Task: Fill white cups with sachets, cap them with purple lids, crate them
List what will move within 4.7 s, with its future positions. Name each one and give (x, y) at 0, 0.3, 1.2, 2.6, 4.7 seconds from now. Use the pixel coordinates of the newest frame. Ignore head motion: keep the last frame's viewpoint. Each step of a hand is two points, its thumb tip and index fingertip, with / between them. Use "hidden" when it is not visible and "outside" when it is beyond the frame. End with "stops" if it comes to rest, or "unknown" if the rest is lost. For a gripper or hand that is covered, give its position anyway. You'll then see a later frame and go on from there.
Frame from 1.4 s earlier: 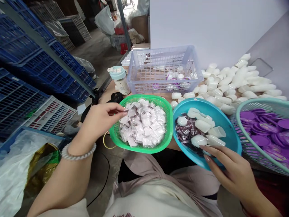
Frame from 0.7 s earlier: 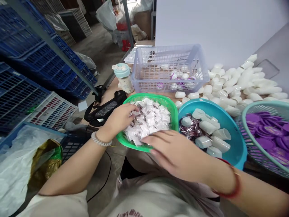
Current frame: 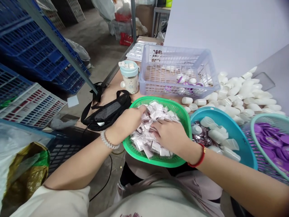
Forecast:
left hand: (139, 117)/(143, 114) (144, 118)/(146, 118) (147, 119)/(149, 121) (147, 115)/(147, 115) (161, 109)/(161, 111)
right hand: (155, 130)/(153, 127) (159, 126)/(152, 124) (192, 127)/(185, 124) (160, 126)/(157, 122) (175, 113)/(169, 113)

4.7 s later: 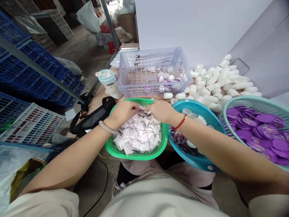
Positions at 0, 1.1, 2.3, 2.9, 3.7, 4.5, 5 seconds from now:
pile of white sachets in clear plastic: (138, 131) (140, 131) (135, 128) (136, 127) (129, 127) (137, 129) (137, 125)
left hand: (137, 109)/(139, 111) (128, 131)/(130, 132) (127, 144)/(128, 140) (126, 142)/(126, 148) (114, 118)/(114, 111) unknown
right hand: (152, 111)/(149, 112) (149, 117)/(143, 115) (139, 115)/(134, 112) (137, 120)/(136, 120) (136, 119)/(137, 120) (157, 124)/(146, 119) (146, 134)/(142, 134)

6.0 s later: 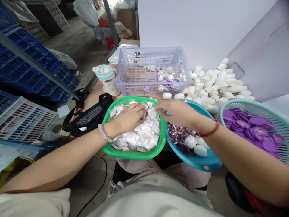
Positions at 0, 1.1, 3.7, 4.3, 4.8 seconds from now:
left hand: (143, 119)/(147, 112) (123, 115)/(126, 109) (131, 120)/(132, 108) (121, 122)/(126, 107) (141, 154)/(149, 148)
right hand: (161, 113)/(155, 112) (185, 120)/(183, 117) (136, 115)/(134, 109) (149, 121)/(148, 99) unknown

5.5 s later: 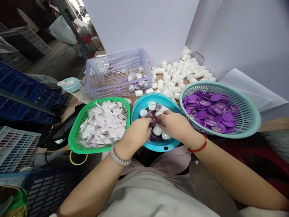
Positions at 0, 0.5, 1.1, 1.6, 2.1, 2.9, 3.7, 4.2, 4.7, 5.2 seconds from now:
white plastic cup: (158, 130) (155, 127) (151, 122) (163, 122) (157, 122) (163, 138) (191, 140) (116, 144) (94, 151) (94, 146)
dark red sachet: hidden hidden hidden hidden hidden hidden hidden (117, 144) (93, 152) (93, 146)
left hand: (150, 126)/(155, 125) (165, 130)/(158, 128) (154, 120)/(155, 114) (150, 121)/(157, 116) (153, 120)/(160, 122) (155, 138)/(159, 124) (163, 138)/(162, 121) (110, 145)/(117, 135) (88, 157)/(94, 142) (89, 151)/(90, 140)
right hand: (161, 122)/(160, 120) (160, 119)/(157, 115) (155, 124)/(158, 122) (161, 129)/(162, 129) (164, 126)/(161, 127) (172, 151)/(167, 148) (196, 150)/(197, 147) (124, 138)/(119, 137) (118, 122)/(118, 121) (94, 129)/(91, 133)

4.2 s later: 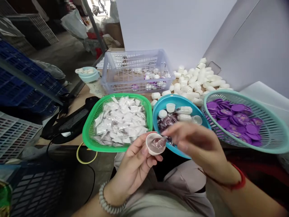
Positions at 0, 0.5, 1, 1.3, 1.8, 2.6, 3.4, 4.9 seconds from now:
white plastic cup: (155, 144) (127, 150) (125, 143) (146, 151) (174, 166) (180, 161) (171, 158) hidden
white plastic cup: (163, 114) (163, 114) (163, 114) (163, 114) (163, 114) (163, 114) (163, 114) (148, 131)
purple lid: hidden hidden hidden hidden hidden (180, 155) (167, 148) hidden
dark red sachet: (157, 144) (127, 151) (124, 144) hidden hidden hidden hidden hidden
white sachet: hidden hidden (124, 134) (145, 151) (178, 167) hidden hidden hidden
left hand: (152, 145)/(155, 134) (123, 156)/(125, 139) (121, 149)/(119, 136) (145, 161)/(141, 146) (174, 167)/(173, 166) (187, 174)/(179, 147) (168, 162)/(164, 152) (109, 113)/(112, 115)
right hand: (171, 138)/(169, 137) (138, 120)/(136, 119) (135, 124)/(127, 128) (158, 173)/(149, 160) (239, 120)/(234, 120) (191, 171)/(177, 149) (177, 163)/(172, 148) (151, 137)/(146, 128)

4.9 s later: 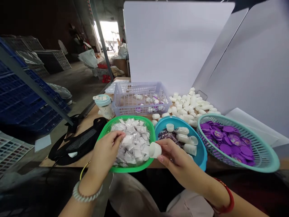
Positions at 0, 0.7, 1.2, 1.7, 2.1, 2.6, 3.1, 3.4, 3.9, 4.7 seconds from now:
white plastic cup: (155, 150) (155, 171) (150, 160) (163, 152) (173, 158) (173, 160) (170, 158) (176, 162) (175, 171) (175, 171)
purple lid: hidden hidden hidden hidden hidden hidden hidden (184, 166) (176, 168) (180, 163)
white sachet: (127, 140) (155, 173) (150, 160) hidden hidden hidden hidden hidden hidden hidden
dark red sachet: hidden hidden (165, 135) (162, 153) (171, 158) (172, 159) (170, 157) hidden hidden hidden
left hand: (122, 134)/(123, 136) (157, 167)/(149, 162) (155, 156)/(152, 151) (166, 156)/(164, 143) (176, 155)/(173, 144) (176, 155)/(173, 149) (176, 151)/(173, 147) (184, 158)/(176, 150) (188, 175)/(175, 152) (182, 164)/(179, 152)
right hand: (159, 156)/(153, 148) (159, 178)/(158, 165) (168, 136)/(164, 136) (171, 160)/(162, 153) (182, 175)/(173, 156) (215, 135)/(209, 131) (220, 136)/(212, 134) (191, 166)/(177, 156) (184, 172)/(169, 158) (172, 185)/(171, 164)

